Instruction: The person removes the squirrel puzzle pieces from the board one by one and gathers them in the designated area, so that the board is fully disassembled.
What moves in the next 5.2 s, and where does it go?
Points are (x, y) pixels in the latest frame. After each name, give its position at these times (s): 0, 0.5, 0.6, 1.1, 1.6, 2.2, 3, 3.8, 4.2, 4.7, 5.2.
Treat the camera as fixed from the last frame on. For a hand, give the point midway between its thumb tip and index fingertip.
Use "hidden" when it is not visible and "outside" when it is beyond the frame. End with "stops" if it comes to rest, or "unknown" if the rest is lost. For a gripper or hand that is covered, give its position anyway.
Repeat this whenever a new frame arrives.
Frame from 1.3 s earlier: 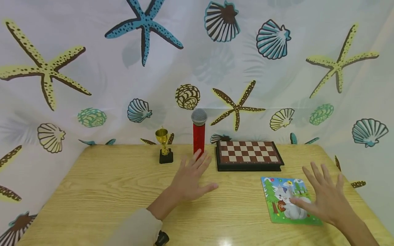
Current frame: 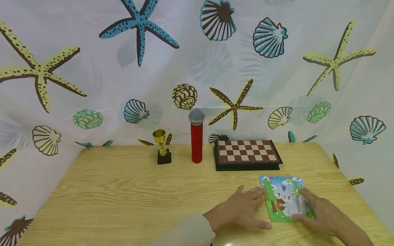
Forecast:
squirrel puzzle board: (286, 198) (286, 198) (285, 198) (277, 199) (259, 201) (234, 201) (202, 200) (189, 200) stops
puzzle piece with sun and small trees: (295, 185) (295, 185) (294, 185) (286, 186) (269, 187) (246, 187) (214, 186) (204, 185) stops
puzzle piece with blue sky and squirrel ears: (281, 183) (281, 183) (281, 183) (272, 184) (255, 186) (233, 185) (202, 184) (190, 184) stops
puzzle piece with large green treetop: (269, 184) (268, 185) (268, 185) (259, 185) (242, 187) (219, 187) (187, 186) (175, 186) stops
puzzle piece with squirrel tail: (300, 200) (298, 200) (298, 200) (289, 200) (271, 202) (246, 201) (214, 201) (203, 200) stops
puzzle piece with squirrel face: (286, 196) (286, 196) (285, 196) (275, 197) (257, 199) (233, 199) (201, 198) (189, 198) (191, 198) hidden hidden
right hand: (275, 194) (274, 199) (274, 200) (267, 205) (252, 209) (231, 210) (203, 208) (195, 203) (200, 189) (195, 179) (193, 178)

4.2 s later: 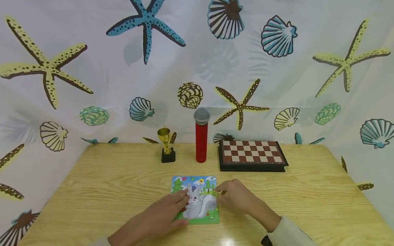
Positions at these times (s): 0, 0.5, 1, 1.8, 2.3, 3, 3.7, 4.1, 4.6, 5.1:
puzzle piece with sun and small trees: (208, 185) (208, 185) (208, 185) (208, 186) (207, 184) (227, 182) (252, 181) (265, 182) (274, 185) (275, 186)
left hand: (180, 200) (192, 197) (192, 197) unknown
right hand: (203, 189) (198, 179) (197, 177) (196, 176) (197, 172) (215, 170) (238, 169) (249, 171) (256, 173) (256, 173)

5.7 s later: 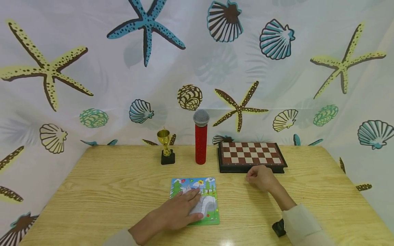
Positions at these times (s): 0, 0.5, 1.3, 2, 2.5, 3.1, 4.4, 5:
puzzle piece with blue sky and squirrel ears: (194, 184) (194, 184) (194, 184) (194, 184) (207, 182) (234, 183) (253, 185) (252, 184)
left hand: (192, 195) (182, 197) (181, 198) unknown
right hand: (232, 172) (203, 173) (189, 177) (190, 175) (202, 173) (226, 172) (242, 174) (223, 171)

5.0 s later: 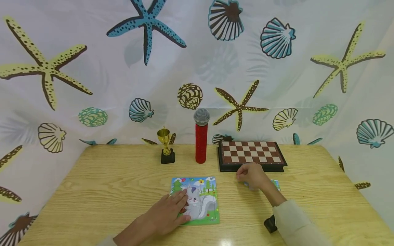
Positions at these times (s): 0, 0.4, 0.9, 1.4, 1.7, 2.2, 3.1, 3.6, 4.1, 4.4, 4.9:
puzzle piece with large green treetop: (179, 186) (179, 186) (179, 186) (179, 186) (178, 186) (179, 186) (208, 182) (229, 183) (235, 183) stops
right hand: (223, 170) (202, 170) (183, 176) (177, 178) (176, 176) (177, 175) (203, 170) (220, 171) (225, 171) (226, 171) (219, 173)

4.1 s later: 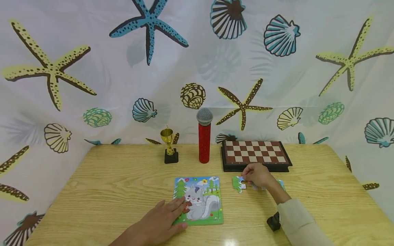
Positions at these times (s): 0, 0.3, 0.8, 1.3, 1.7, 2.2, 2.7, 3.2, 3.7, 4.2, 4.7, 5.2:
puzzle piece with squirrel tail: (212, 200) (212, 200) (212, 200) (212, 200) (212, 200) (212, 200) (211, 199) (211, 199) (215, 197) (245, 194) (268, 198) (282, 204)
right hand: (229, 171) (229, 171) (222, 173) (205, 183) (202, 186) (202, 185) (203, 185) (203, 184) (208, 182) (235, 179) (255, 183) (267, 188)

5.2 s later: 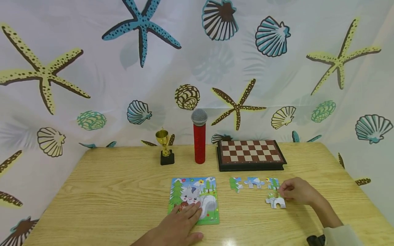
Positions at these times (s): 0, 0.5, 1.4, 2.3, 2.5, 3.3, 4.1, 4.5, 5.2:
right hand: (262, 187) (263, 187) (231, 183) (191, 182) (187, 183) stops

